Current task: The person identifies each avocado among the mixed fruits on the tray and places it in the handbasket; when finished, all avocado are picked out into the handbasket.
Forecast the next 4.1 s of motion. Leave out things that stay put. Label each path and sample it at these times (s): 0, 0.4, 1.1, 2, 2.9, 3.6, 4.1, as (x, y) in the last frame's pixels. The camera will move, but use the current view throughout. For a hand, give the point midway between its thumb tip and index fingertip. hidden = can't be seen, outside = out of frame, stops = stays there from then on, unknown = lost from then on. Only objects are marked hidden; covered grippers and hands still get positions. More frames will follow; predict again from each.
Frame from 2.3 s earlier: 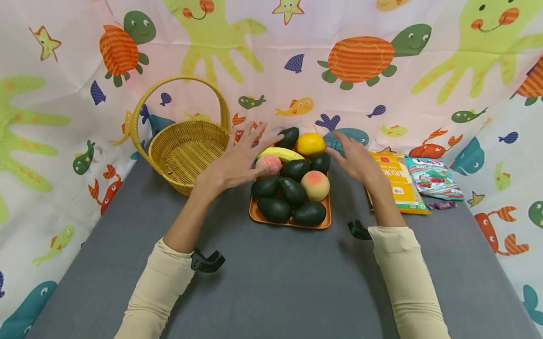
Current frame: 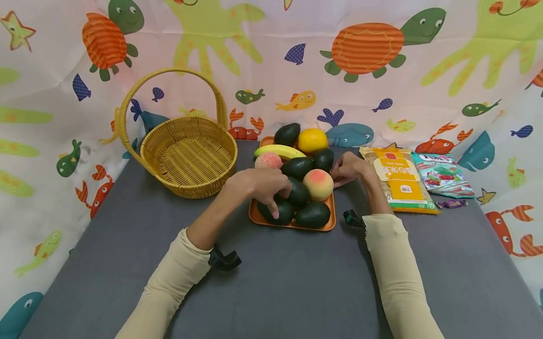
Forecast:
dark green avocado: (277, 212) (278, 212) (278, 207) (236, 146) (173, 137) (191, 143) (189, 142)
yellow wicker handbasket: (189, 156) (189, 156) (189, 156) (189, 156) (190, 156) (202, 159) (204, 158)
left hand: (284, 208) (287, 212) (285, 211) (241, 149) (180, 133) (198, 142) (197, 139)

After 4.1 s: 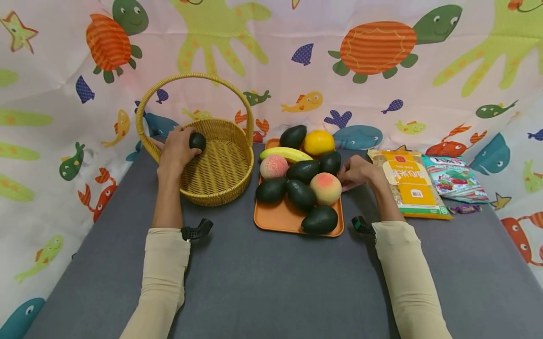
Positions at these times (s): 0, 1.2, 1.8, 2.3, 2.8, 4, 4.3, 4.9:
dark green avocado: (271, 190) (271, 190) (271, 190) (273, 190) (272, 194) (263, 162) (241, 144) (218, 125)
left hand: (202, 141) (271, 171) (287, 188) (290, 188) (286, 191) (274, 158) (252, 140) (225, 124)

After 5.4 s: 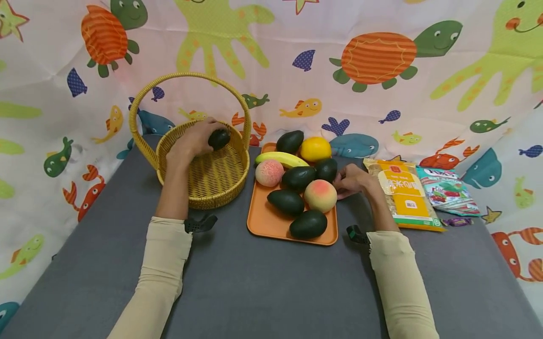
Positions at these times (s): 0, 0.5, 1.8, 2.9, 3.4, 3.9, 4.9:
left hand: (224, 140) (222, 144) (221, 134) (274, 162) (293, 185) (294, 199) (291, 204)

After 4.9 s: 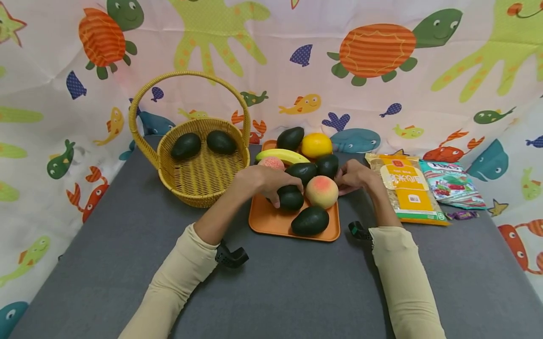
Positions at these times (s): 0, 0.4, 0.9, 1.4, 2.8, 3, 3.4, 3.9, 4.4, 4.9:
dark green avocado: (288, 197) (283, 184) (271, 171) (254, 158) (199, 153) (195, 159) (188, 160) (188, 163) stops
left hand: (293, 200) (289, 185) (278, 174) (259, 162) (206, 154) (201, 160) (187, 154) (189, 153) (196, 157) (213, 153)

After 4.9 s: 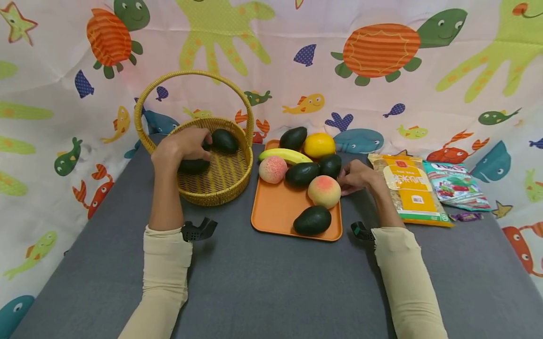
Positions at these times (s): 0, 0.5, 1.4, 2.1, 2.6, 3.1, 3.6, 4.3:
dark green avocado: (312, 220) (312, 220) (312, 220) (313, 221) (311, 221) (314, 213) (303, 193) (252, 152)
left hand: (217, 152) (246, 159) (316, 206) (325, 216) (320, 223) (321, 214) (309, 194) (257, 150)

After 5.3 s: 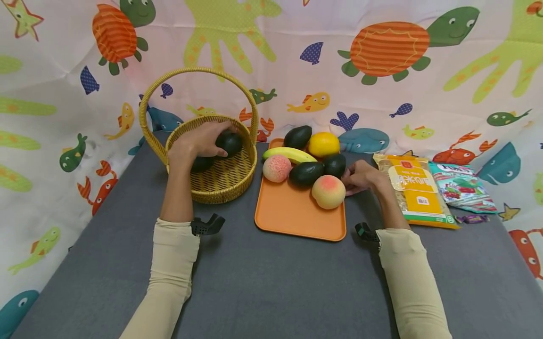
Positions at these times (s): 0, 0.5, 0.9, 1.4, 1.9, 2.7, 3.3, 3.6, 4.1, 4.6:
dark green avocado: (227, 144) (231, 153) (232, 154) stops
dark green avocado: (298, 137) (298, 137) (298, 137) (298, 137) (298, 137) (301, 135) (309, 121) (316, 118) (273, 146) (219, 160)
left hand: (236, 145) (238, 153) (239, 151) (288, 150) (314, 122) (312, 135) (321, 118) (327, 112) (289, 138) (228, 158)

